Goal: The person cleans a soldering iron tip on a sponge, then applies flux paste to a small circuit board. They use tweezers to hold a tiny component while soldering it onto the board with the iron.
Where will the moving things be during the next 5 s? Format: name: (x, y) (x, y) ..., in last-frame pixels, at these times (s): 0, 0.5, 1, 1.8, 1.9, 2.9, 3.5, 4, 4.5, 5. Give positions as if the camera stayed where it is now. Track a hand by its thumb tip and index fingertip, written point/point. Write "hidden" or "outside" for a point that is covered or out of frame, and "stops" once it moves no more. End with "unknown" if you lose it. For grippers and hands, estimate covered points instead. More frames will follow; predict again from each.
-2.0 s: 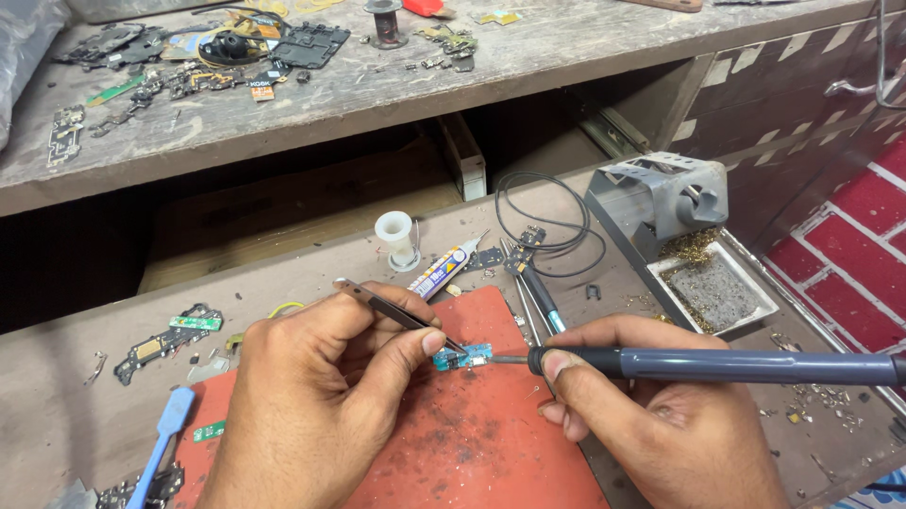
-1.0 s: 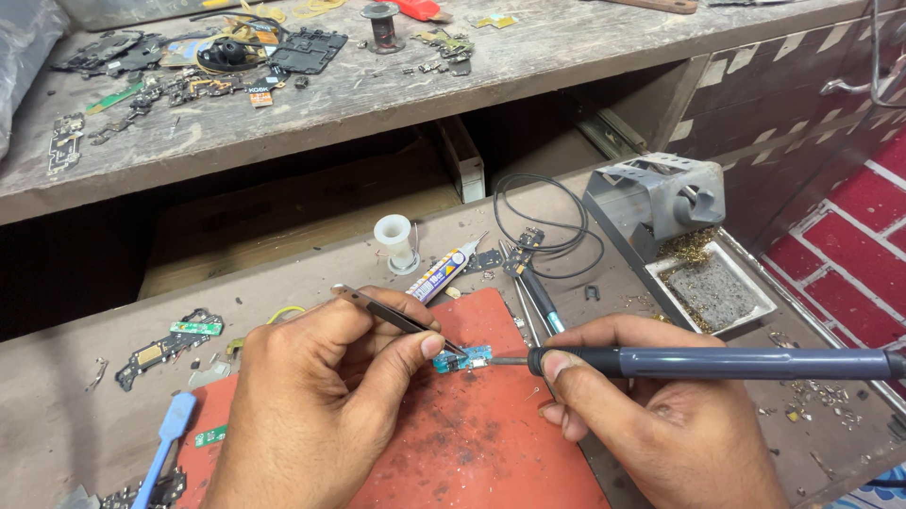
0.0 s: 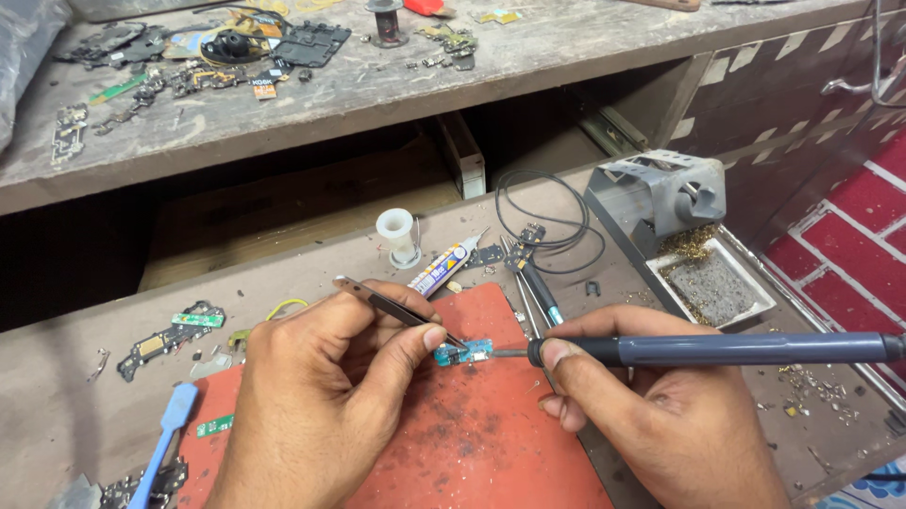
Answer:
dark metal tweezers: (401, 312) (397, 314) (395, 313) (381, 307) (383, 305) (386, 310) (399, 316) stops
blue-gray soldering iron: (699, 349) (697, 355) (701, 352) (679, 321) (674, 322) (658, 330) stops
left hand: (421, 333)/(420, 328) (421, 332)/(414, 344) (420, 329)/(403, 350) (406, 323)/(398, 335) (408, 321)/(400, 328) (415, 329)/(409, 328) (429, 336)/(418, 347) (430, 335)/(427, 339) (426, 332)/(419, 347) (429, 334)/(427, 337)
right hand: (558, 356)/(559, 345) (559, 357)/(558, 343) (562, 358)/(560, 343) (558, 317)/(550, 315) (555, 322)/(547, 320) (555, 340)/(547, 330) stops

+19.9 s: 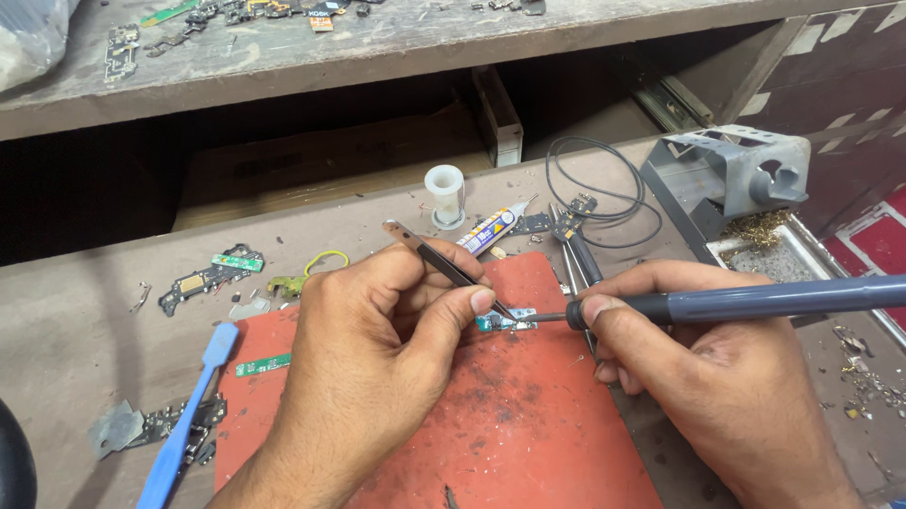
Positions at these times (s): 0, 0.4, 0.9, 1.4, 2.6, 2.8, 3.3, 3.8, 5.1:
right hand: (600, 311)/(594, 304) (607, 311)/(601, 305) (614, 313)/(605, 306) stops

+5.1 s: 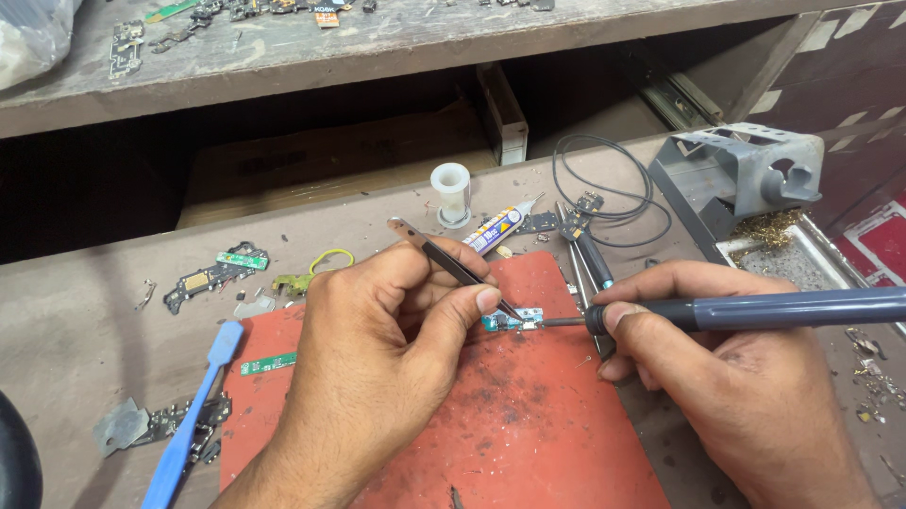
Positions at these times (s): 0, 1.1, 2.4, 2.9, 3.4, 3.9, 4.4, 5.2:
right hand: (626, 319)/(613, 302) (623, 317)/(613, 303) (626, 317)/(614, 303) (624, 318)/(615, 304) (625, 318)/(613, 307) (627, 319)/(617, 305) (601, 318)/(597, 310) (620, 304)/(617, 298)

